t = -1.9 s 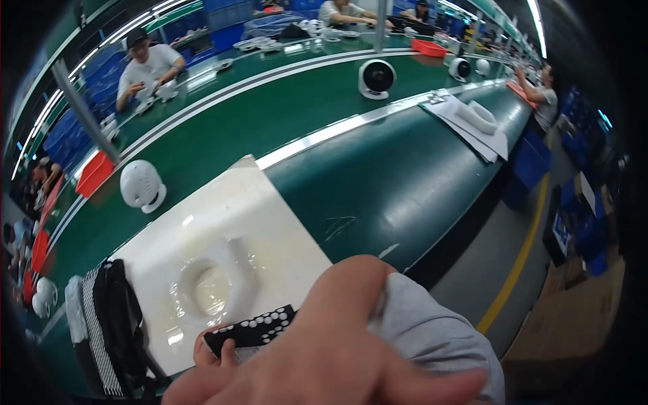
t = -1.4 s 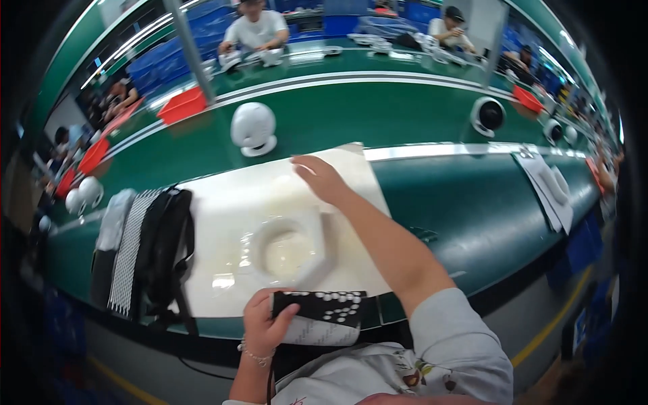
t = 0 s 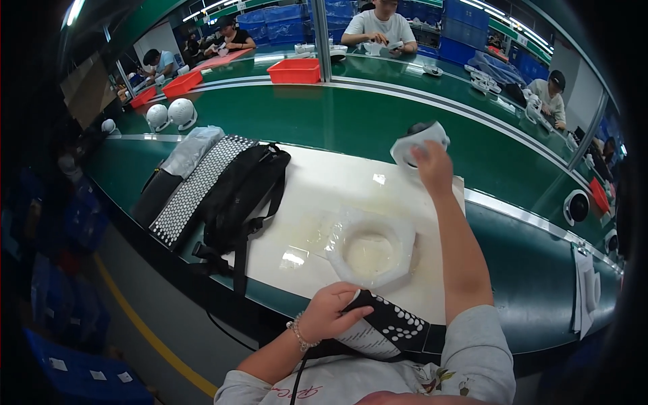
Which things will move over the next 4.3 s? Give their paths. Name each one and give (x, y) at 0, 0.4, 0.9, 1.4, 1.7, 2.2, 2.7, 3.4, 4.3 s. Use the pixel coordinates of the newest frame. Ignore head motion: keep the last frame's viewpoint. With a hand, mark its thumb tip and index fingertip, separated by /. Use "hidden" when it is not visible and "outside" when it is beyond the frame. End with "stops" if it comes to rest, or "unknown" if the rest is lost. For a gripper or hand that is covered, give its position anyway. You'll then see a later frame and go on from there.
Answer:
black adhesive pad sheet: (380, 322) (381, 321) (351, 312) (344, 307) (344, 310) (349, 314) (348, 316) (371, 323) (386, 316)
small white desk fan: (419, 145) (378, 241) (373, 243) stops
left hand: (366, 311)/(369, 297) (364, 310)/(366, 297) (321, 295)/(321, 292) (323, 308)/(315, 294) (323, 312)/(315, 300) (326, 316)/(319, 307) (329, 316)/(319, 309) (354, 326)/(344, 322) (360, 316)/(362, 302)
right hand: (414, 152)/(419, 144) (397, 206)/(391, 186) (404, 296)/(404, 248) (383, 303)/(380, 269) (385, 308)/(381, 273) (389, 305)/(390, 278) (387, 309)/(391, 306) (389, 313)/(394, 260) (408, 209)/(430, 138)

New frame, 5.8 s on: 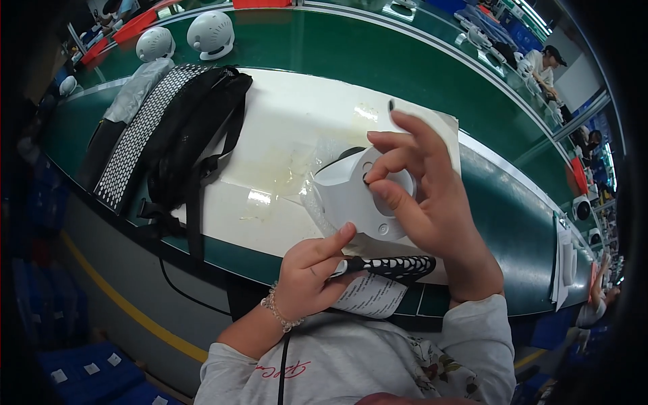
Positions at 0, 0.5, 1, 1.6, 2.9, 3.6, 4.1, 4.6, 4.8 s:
black adhesive pad sheet: (377, 276) (377, 275) (375, 278) (374, 277) (360, 289) (377, 270) (378, 270) (379, 275) (379, 276)
small white desk fan: (359, 192) (359, 192) (359, 192) (359, 192) (359, 192) (359, 192) (359, 192) (413, 121) (456, 83)
left hand: (355, 274)/(342, 266) (356, 272)/(340, 263) (354, 270)/(338, 266) (352, 267)/(334, 262) (347, 263)/(345, 252) (346, 260)/(340, 250) (349, 265)/(329, 263) (354, 267)/(346, 258) (354, 268)/(346, 258)
right hand: (378, 185)/(389, 111) (379, 170)/(387, 101) (399, 218)/(401, 193) (389, 228)/(388, 225) (368, 264)/(363, 250) (420, 217)/(416, 208) (442, 196)/(442, 156) (444, 104)/(438, 94) (444, 94)/(449, 89)

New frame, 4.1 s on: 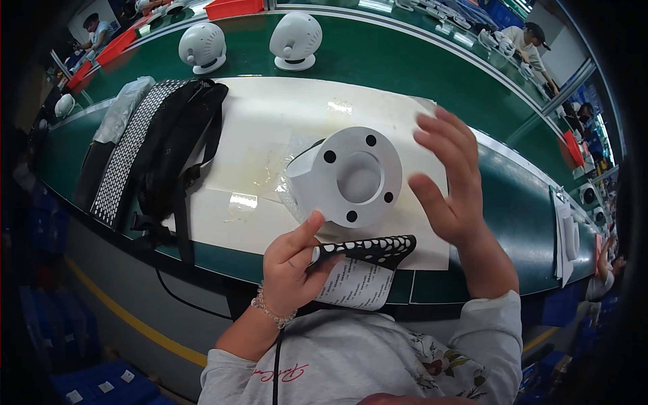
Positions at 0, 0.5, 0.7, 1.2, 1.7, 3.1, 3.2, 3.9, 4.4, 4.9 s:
black adhesive pad sheet: (362, 261) (363, 265) (364, 267) (359, 264) (362, 265) (337, 260) (337, 261) (353, 268) (357, 265) (366, 260)
small white desk fan: (346, 178) (368, 105) (423, 63) (556, 171) stops
small white desk fan: (296, 40) (296, 40) (296, 40) (296, 40) (366, 28) (341, 177) stops
left hand: (334, 258)/(312, 257) (338, 260)/(328, 251) (338, 261)/(328, 251) (336, 263)/(327, 253) (334, 261)/(326, 252) (307, 257)/(301, 246) (307, 257)/(302, 246) (323, 263)/(321, 260) (336, 264)/(328, 257) (340, 253)/(319, 253)
right hand: (411, 178)/(406, 138) (411, 87)/(406, 78) (419, 79)/(425, 74) (369, 89)/(371, 91) (356, 71)/(358, 58) (380, 247)/(382, 213) (380, 248)/(381, 217) (376, 252)/(391, 234) (383, 223)/(430, 177) (387, 147)/(406, 80)

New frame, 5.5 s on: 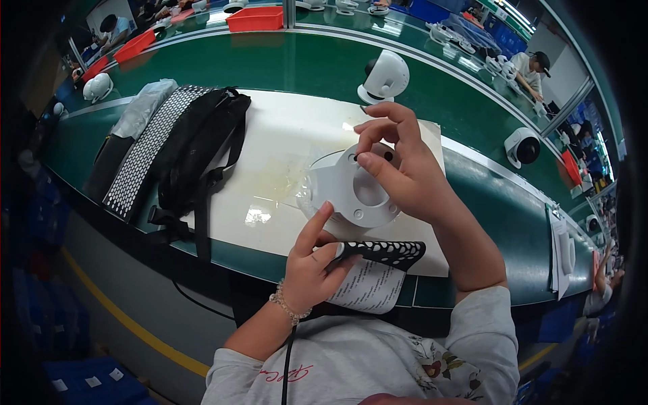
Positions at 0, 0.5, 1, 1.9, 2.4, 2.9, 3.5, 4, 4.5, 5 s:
black adhesive pad sheet: (375, 263) (375, 263) (371, 263) (360, 276) (363, 275) (360, 276) (372, 262) (370, 261) (376, 265) (376, 277)
small white desk fan: (356, 186) (356, 186) (356, 186) (356, 186) (356, 186) (356, 186) (356, 186) (356, 186) (356, 186) (408, 82)
left hand: (352, 256)/(341, 251) (353, 255)/(343, 251) (352, 254)/(343, 251) (345, 253)/(339, 249) (343, 253)/(336, 249) (342, 253)/(336, 249) (343, 253)/(328, 253) (344, 253)/(331, 251) (349, 258)/(333, 256) (347, 278)/(348, 264)
right hand: (369, 159)/(370, 111) (368, 159)/(368, 117) (375, 207)/(374, 202) (358, 254)/(358, 238) (359, 253)/(360, 242) (358, 255)/(359, 246) (399, 214)/(403, 208) (400, 221)/(398, 210) (381, 156)/(386, 118) (404, 96)/(408, 96)

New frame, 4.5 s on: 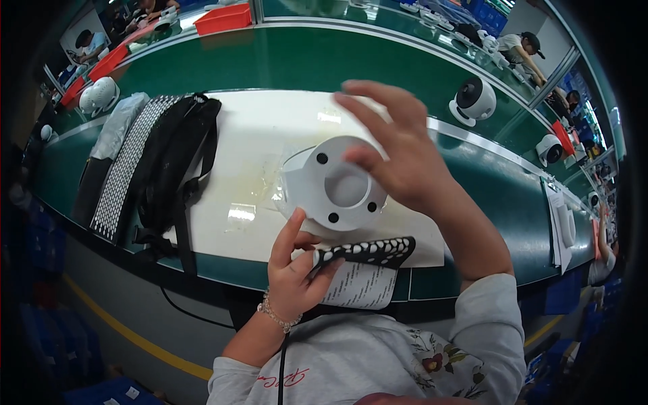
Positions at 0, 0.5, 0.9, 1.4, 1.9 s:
black adhesive pad sheet: (364, 263) (366, 276) (358, 277) stops
small white desk fan: (335, 184) (382, 65) (428, 64) stops
small white desk fan: (474, 101) (474, 101) (474, 101) (465, 118) (334, 182)
left hand: (336, 258)/(318, 258) (336, 278)/(335, 265) (327, 283)/(326, 268) (328, 271)/(323, 261) (328, 267)/(323, 257)
right hand: (352, 151)/(355, 107) (380, 80)/(385, 80) (438, 108)/(447, 106) (474, 113)/(479, 105) (361, 152)/(352, 127)

